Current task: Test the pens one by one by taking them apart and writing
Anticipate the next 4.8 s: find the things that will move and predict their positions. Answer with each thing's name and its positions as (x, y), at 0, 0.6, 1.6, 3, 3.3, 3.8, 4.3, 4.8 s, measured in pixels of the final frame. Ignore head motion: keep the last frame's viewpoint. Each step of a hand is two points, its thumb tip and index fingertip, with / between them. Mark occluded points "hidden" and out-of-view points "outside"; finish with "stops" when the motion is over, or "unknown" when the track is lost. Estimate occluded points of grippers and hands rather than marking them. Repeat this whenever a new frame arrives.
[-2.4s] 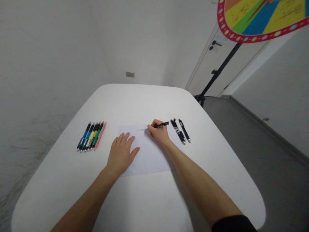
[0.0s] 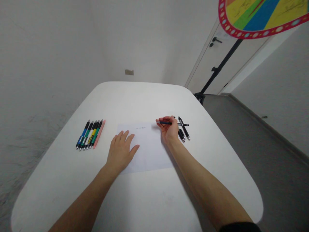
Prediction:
black pen: (172, 123) (177, 129) (178, 127) (177, 125) (180, 128) stops
pink pen (barrel): (99, 134) (99, 134) (99, 134) (99, 134) (99, 134) (101, 129) (120, 128) (145, 141)
left hand: (136, 144)/(133, 135) (136, 145)/(133, 135) (137, 144)/(134, 135) (137, 145)/(133, 136) (133, 140)/(130, 133) (102, 132)/(97, 134) (117, 130)/(115, 132) (141, 144)/(139, 143)
right hand: (170, 114)/(166, 118) (196, 122)/(178, 132) (173, 122)/(166, 121) (176, 127)/(173, 127) (172, 127)/(171, 128) (164, 131)/(166, 134) (155, 135)/(155, 138) (145, 139)/(143, 142)

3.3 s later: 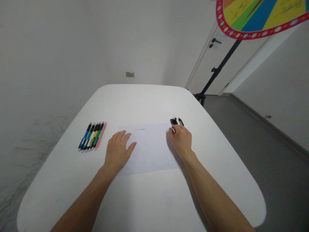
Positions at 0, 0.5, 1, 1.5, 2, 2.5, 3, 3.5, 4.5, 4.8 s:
pink pen (barrel): (101, 136) (102, 131) (120, 130) (145, 142) (148, 138) (152, 136) (152, 139) (154, 138) (146, 145) (147, 142)
left hand: (133, 142)/(131, 135) (103, 134)/(98, 137) (118, 132)/(116, 134) (141, 146)/(139, 145) (135, 141)/(135, 142) (135, 141)/(135, 142) (137, 146)/(137, 146) (139, 147)/(137, 145) (135, 143)/(136, 141) (134, 142)/(134, 142)
right hand: (172, 128)/(171, 129) (164, 132)/(166, 136) (154, 136)/(155, 139) (144, 141)/(143, 143) (152, 136)/(149, 135) (155, 135)/(153, 134) (155, 136)/(153, 137) (156, 133)/(155, 135) (147, 147)/(143, 146) (148, 144)/(150, 139)

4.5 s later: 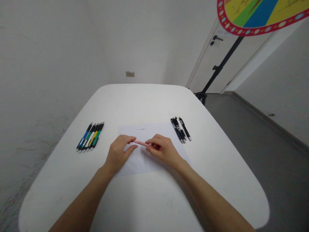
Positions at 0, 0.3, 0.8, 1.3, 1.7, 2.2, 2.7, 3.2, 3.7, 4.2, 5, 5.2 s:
pink pen (barrel): (146, 145) (147, 142) (146, 137) (148, 136) (143, 137) (144, 134) (147, 136) (153, 138) stops
left hand: (135, 143)/(135, 141) (134, 142)/(134, 142) (133, 141)/(132, 142) (133, 141)/(135, 141) (125, 140)/(127, 143) (128, 138)/(128, 137) (133, 142)/(132, 144) (137, 143)/(138, 145) (135, 143)/(136, 151) (138, 145)/(138, 148) stops
right hand: (146, 147)/(143, 146) (148, 144)/(150, 139) (160, 130)/(159, 132) (162, 129)/(162, 132) (158, 131)/(158, 134) (160, 129)/(161, 129) (161, 129)/(161, 129) (151, 136)/(152, 136) (148, 138)/(150, 139) stops

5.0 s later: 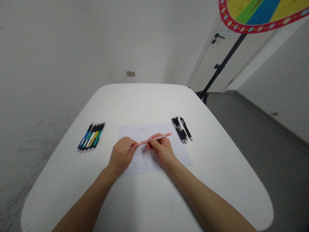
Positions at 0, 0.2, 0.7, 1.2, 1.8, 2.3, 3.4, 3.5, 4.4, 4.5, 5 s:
pink pen (barrel): (155, 139) (155, 139) (155, 139) (156, 139) (160, 136) (161, 135) (161, 136) (161, 136) (159, 136) (159, 136) (162, 135)
pink pen tip cone: hidden hidden hidden (138, 145) (137, 145) (129, 145) stops
left hand: (138, 143)/(136, 149) (137, 144)/(137, 147) (137, 143)/(137, 148) (138, 144)/(137, 148) (138, 144)/(137, 146) (131, 142)/(129, 147) (127, 147)/(130, 144) (127, 147)/(130, 144) (140, 145)/(138, 144) (141, 145)/(139, 145) (137, 144)/(137, 146)
right hand: (148, 139)/(150, 140) (148, 139)/(151, 140) (148, 139)/(150, 140) (149, 138)/(151, 139) (157, 132)/(156, 135) (158, 131)/(157, 136) (158, 131)/(158, 136) (158, 131)/(157, 136) (149, 139)/(154, 138) (147, 142)/(153, 139) (152, 137)/(156, 135)

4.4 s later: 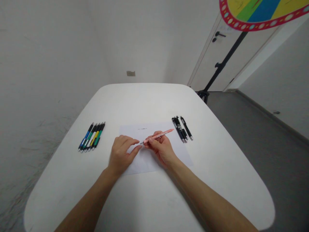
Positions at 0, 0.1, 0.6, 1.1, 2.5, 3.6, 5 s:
pink pen (barrel): (159, 135) (159, 135) (162, 134) (163, 134) (163, 134) (162, 134) (168, 132)
small metal pen spring: (141, 144) (141, 144) (140, 143) (133, 139) hidden (132, 145) hidden
left hand: (140, 145)/(138, 144) (141, 145)/(139, 145) (137, 143)/(137, 146) (132, 140)/(131, 142) (132, 145)/(131, 144) (139, 146)/(136, 141) (129, 141)/(129, 144)
right hand: (149, 139)/(154, 138) (147, 141)/(153, 138) (152, 137)/(156, 135) (152, 135)/(157, 134) (152, 135)/(157, 134) (151, 137)/(155, 136) (158, 132)/(163, 132)

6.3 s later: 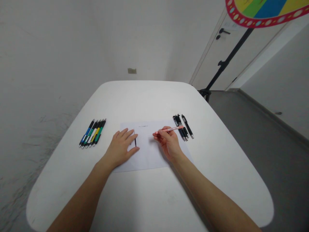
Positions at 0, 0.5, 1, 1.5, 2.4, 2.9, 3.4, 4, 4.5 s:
pink pen (barrel): (168, 130) (167, 131) (157, 136) (157, 132) (146, 134) (145, 137) (143, 139) stops
left hand: (137, 147)/(138, 136) (136, 146)/(137, 135) (137, 147)/(137, 136) (133, 145)/(133, 134) (131, 144)/(133, 139) (132, 144)/(133, 139) (133, 144)/(133, 141) (120, 132)/(123, 134) (127, 137)/(126, 136)
right hand: (158, 130)/(163, 130) (157, 130)/(162, 131) (149, 141)/(149, 143) (150, 138)/(148, 139) (145, 145)/(143, 136) (146, 146)/(142, 141) (144, 144)/(143, 142) (159, 131)/(162, 137) (153, 136)/(155, 132)

